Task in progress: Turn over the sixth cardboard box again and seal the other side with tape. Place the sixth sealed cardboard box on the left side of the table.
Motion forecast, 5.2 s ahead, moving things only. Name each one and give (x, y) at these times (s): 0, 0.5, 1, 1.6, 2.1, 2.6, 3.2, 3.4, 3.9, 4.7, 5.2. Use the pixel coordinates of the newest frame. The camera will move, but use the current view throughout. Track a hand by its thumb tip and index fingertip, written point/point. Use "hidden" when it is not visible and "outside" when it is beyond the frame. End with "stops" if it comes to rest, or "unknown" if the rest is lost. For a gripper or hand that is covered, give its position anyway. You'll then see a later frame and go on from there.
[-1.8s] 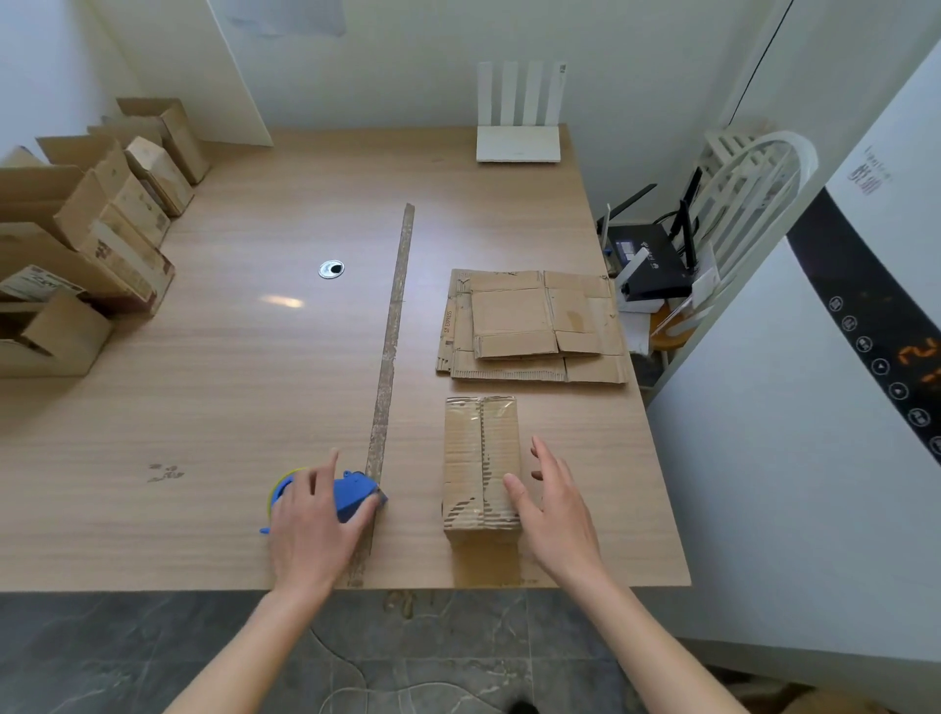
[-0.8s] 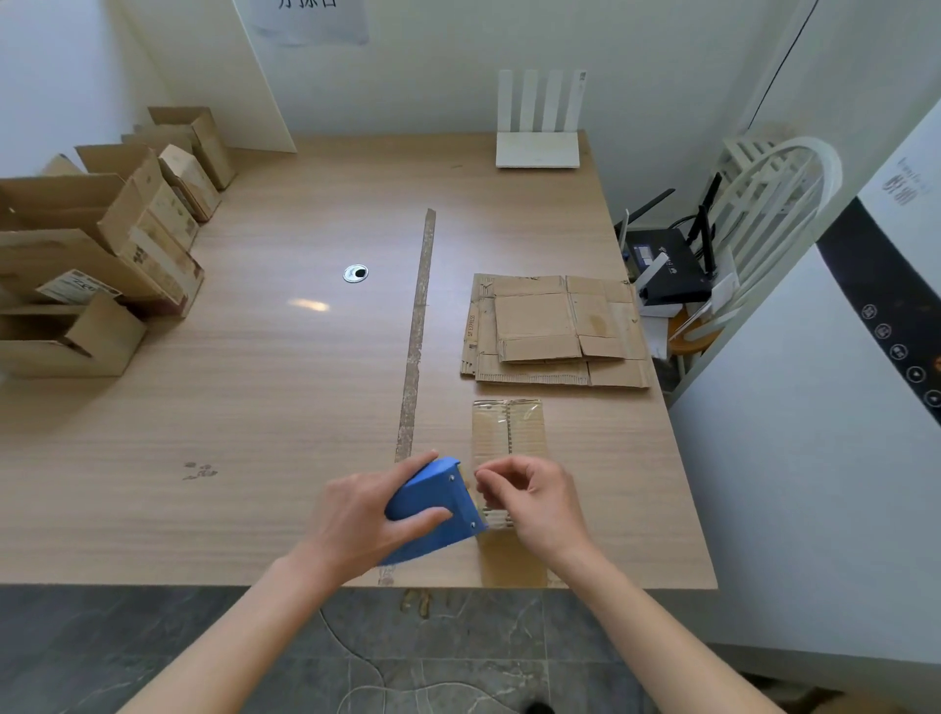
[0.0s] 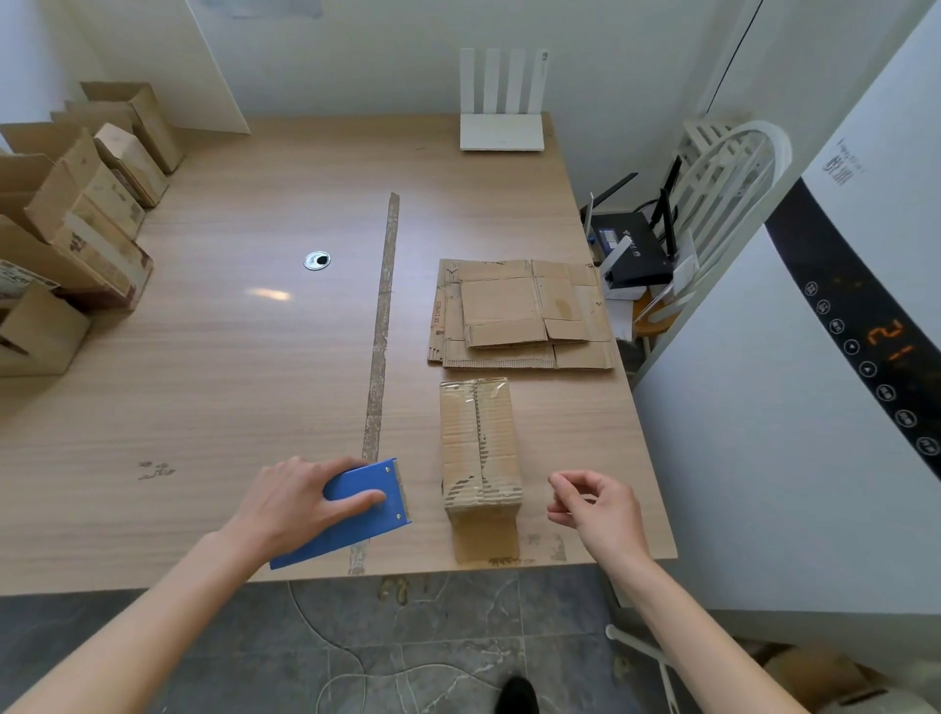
blue tape dispenser: (353, 512) (401, 505) (405, 503) (342, 487) (347, 483) (347, 483) (347, 483) (347, 483) (347, 483) (347, 483) hidden
cardboard box with printed label: (479, 448) (479, 448) (475, 442) (474, 449) (484, 444) (507, 451) (497, 457) (497, 456) (486, 461) (474, 80) outside
left hand: (374, 495)/(375, 457) (428, 492)/(408, 458) (436, 481)/(405, 470) (368, 511)/(351, 465) (460, 442)/(436, 396) (493, 436)/(476, 379) (515, 534)/(469, 429) (518, 532)/(472, 430) (492, 455)/(419, 400) (459, 152)/(309, 104) (209, 125)/(51, 3)
right hand: (557, 481)/(553, 482) (526, 463)/(559, 426) (446, 482)/(522, 426) (452, 504)/(531, 428) (462, 491)/(532, 421) (510, 491)/(531, 432) (504, 503)/(520, 435) (508, 501)/(525, 434) (498, 448)/(505, 432) (515, 165)/(540, 112) (215, 40)/outside

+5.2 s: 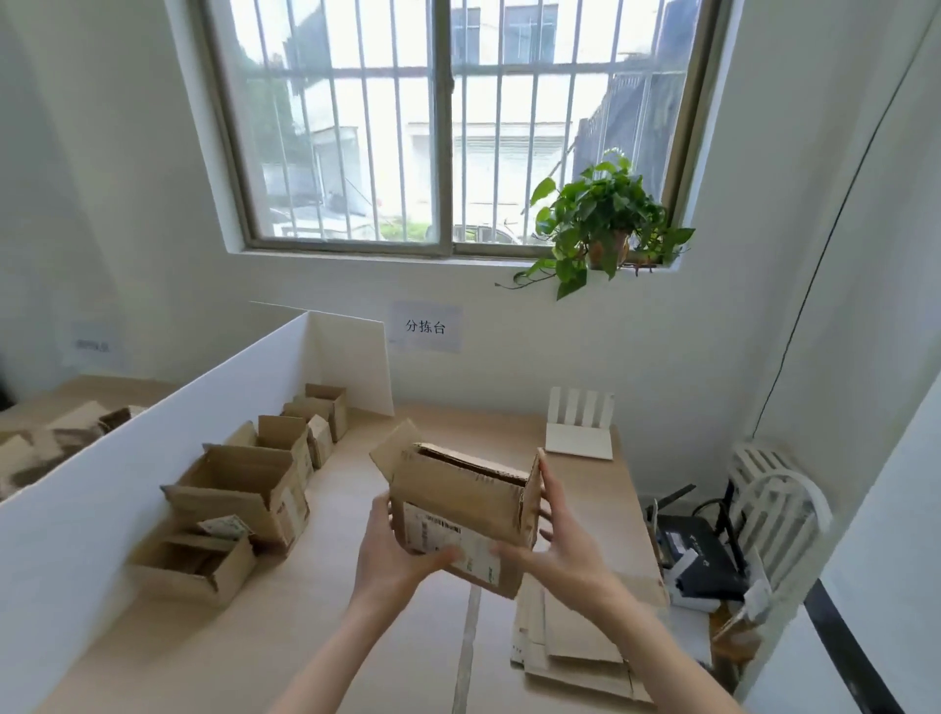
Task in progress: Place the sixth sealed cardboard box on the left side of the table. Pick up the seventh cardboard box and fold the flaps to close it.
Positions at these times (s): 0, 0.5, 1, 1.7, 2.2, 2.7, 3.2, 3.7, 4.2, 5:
cardboard box with printed label: (463, 512) (305, 504) (330, 444) (366, 398) (363, 423) (360, 421) (362, 422) (369, 429) stops
left hand: (460, 556)/(410, 496) (269, 528)/(238, 484) (258, 449)/(245, 416) (343, 401)/(344, 379) (354, 422)/(359, 403) (353, 419)/(350, 415) (349, 429)/(362, 419) (354, 391)/(361, 379) (374, 353)/(374, 324) (526, 504)/(514, 451)
right hand: (488, 550)/(540, 450) (336, 530)/(383, 447) (348, 461)/(381, 406) (376, 409)/(399, 377) (373, 437)/(392, 408) (373, 410)/(377, 414) (379, 415)/(384, 408) (385, 389)/(388, 377) (398, 365)/(409, 336) (604, 512)/(626, 469)

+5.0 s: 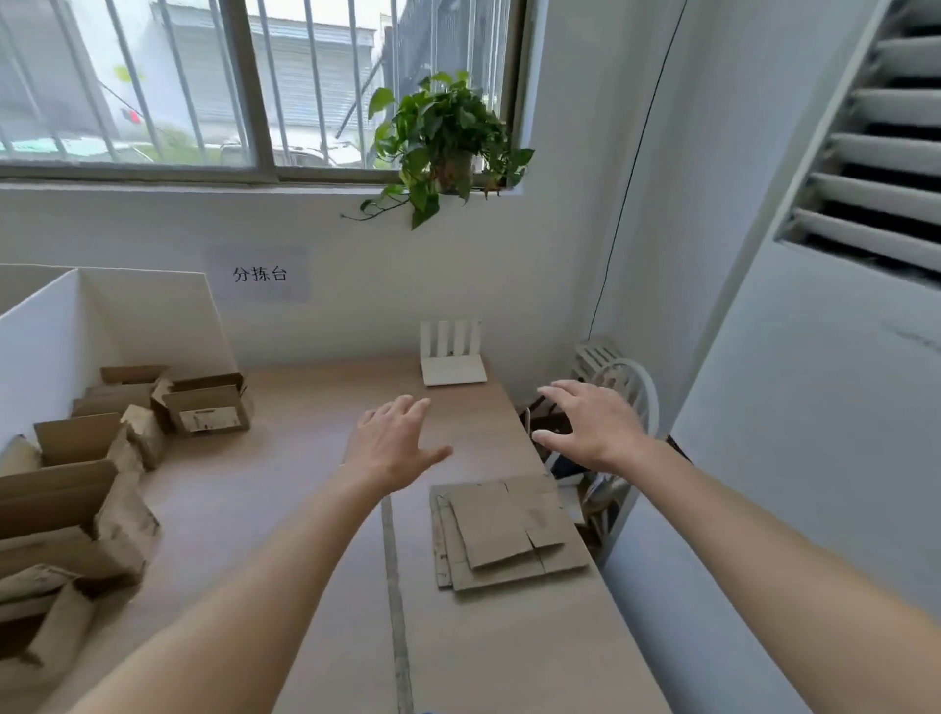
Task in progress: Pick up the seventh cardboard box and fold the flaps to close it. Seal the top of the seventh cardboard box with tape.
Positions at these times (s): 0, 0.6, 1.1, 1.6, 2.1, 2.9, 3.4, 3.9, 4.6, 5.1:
blue tape dispenser: hidden hidden hidden outside outside outside (442, 674) (532, 653) (520, 662) (525, 665)
small cardboard box with scribbled label: (504, 523) (514, 518) (510, 514) (542, 608) (546, 647) (525, 662) (525, 663) (566, 666) stops
left hand: (454, 442)/(427, 391) (506, 529)/(470, 498) (516, 528)/(460, 487) (529, 612)/(520, 584) (533, 654)/(514, 615) (455, 701)/(420, 679) (454, 679)/(434, 648) (545, 633)/(539, 622) (542, 648)/(517, 621) (546, 647)/(518, 623)
right hand: (531, 429)/(539, 384) (531, 526)/(546, 493) (518, 521)/(542, 487) (560, 628)/(549, 571) (557, 652)/(558, 610) (536, 666)/(529, 619) (532, 668)/(526, 624) (560, 628)/(539, 628) (568, 656)/(566, 654) (564, 635)/(569, 619)

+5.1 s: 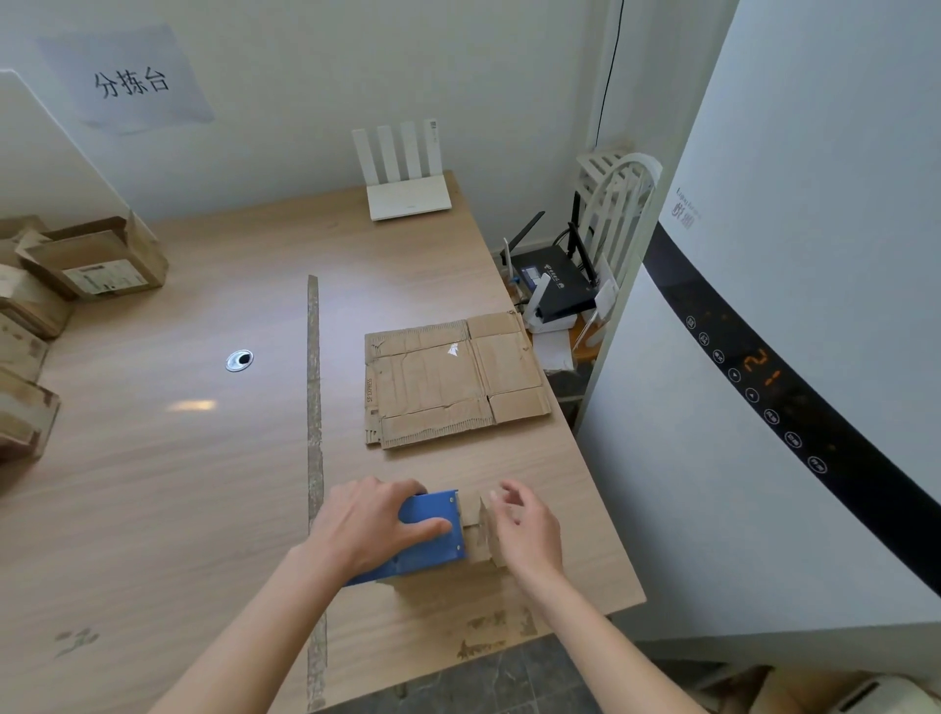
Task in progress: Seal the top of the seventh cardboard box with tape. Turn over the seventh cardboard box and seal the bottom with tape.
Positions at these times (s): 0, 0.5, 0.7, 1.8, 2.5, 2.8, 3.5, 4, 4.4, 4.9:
blue tape dispenser: (416, 536) (317, 560) (308, 552) (343, 548) (298, 547) (294, 541) (299, 535) (297, 542) (322, 591) (314, 624)
small cardboard box with scribbled label: (470, 540) (429, 537) (430, 534) (426, 530) (427, 539) (404, 550) (388, 577) stops
left hand: (446, 515)/(424, 485) (350, 536)/(334, 521) (345, 526)/(313, 532) (356, 537)/(334, 521) (397, 514)/(396, 495) (359, 526)/(326, 496) (303, 535)/(309, 492) (307, 529)/(314, 486) (345, 556)/(345, 528) (338, 588)/(336, 560)
right hand: (489, 496)/(504, 476) (467, 505)/(484, 483) (470, 503)/(488, 481) (466, 506)/(482, 482) (453, 541)/(476, 517) (427, 582)/(425, 527) (346, 505)/(345, 479) (364, 496)/(354, 512) (439, 548)/(433, 548) (493, 578)/(492, 579)

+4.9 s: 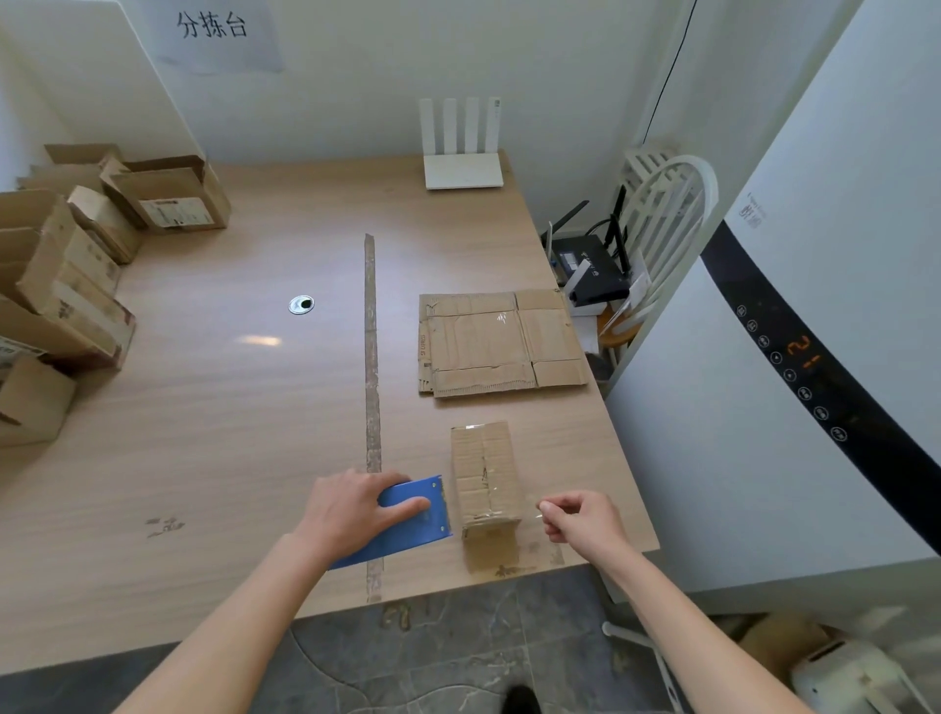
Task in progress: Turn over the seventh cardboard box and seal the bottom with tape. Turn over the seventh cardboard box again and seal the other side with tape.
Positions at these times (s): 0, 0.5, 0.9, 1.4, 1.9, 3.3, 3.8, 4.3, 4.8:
blue tape dispenser: (400, 521) (418, 521) (413, 524) (427, 519) (399, 506) (358, 492) (409, 423) (428, 441) (416, 510)
small cardboard box with scribbled label: (485, 478) (485, 478) (478, 468) (473, 469) (482, 470) (497, 460) stops
left hand: (425, 494)/(413, 476) (435, 496)/(419, 480) (433, 501)/(416, 479) (446, 497)/(408, 494) (408, 496)/(377, 493) (388, 517)/(358, 478) (419, 452)/(398, 416) (438, 466)/(420, 419) (434, 507)/(426, 472)
right hand: (542, 508)/(540, 509) (521, 511)/(531, 495) (458, 504)/(518, 451) (455, 503)/(514, 447) (455, 518)/(518, 445) (509, 454)/(504, 421) (440, 427)/(424, 410) (450, 433)/(439, 434) (538, 475)/(535, 483)

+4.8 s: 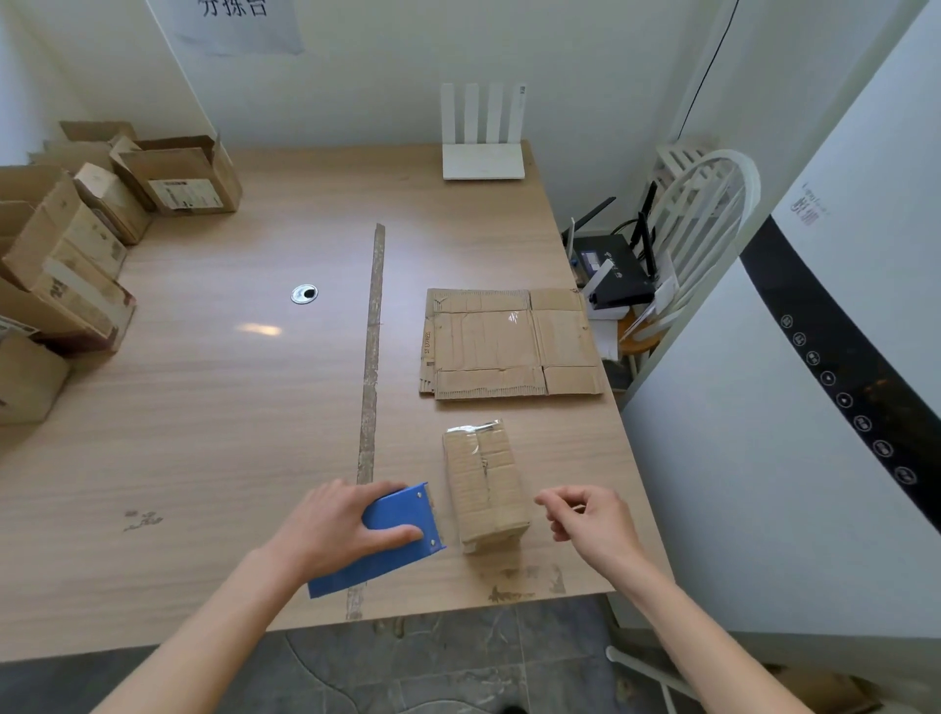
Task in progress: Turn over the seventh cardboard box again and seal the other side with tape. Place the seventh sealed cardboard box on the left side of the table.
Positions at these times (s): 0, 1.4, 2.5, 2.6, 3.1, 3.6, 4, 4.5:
blue tape dispenser: (385, 536) (391, 562) (337, 535) (343, 534) (343, 534) hidden hidden hidden
small cardboard box with scribbled label: (485, 484) (468, 479) (475, 494) (477, 489) (518, 242) hidden hidden hidden
left hand: (418, 525)/(414, 483) (423, 541)/(415, 507) (410, 514)/(381, 479) (460, 497)/(426, 464) (455, 362)/(476, 315) (354, 162)/outside outside outside
right hand: (539, 495)/(536, 503) (455, 507)/(502, 445) (508, 475)/(537, 438) (510, 476)/(531, 446) (494, 308)/(521, 319) (406, 130)/outside (33, 210)/outside outside

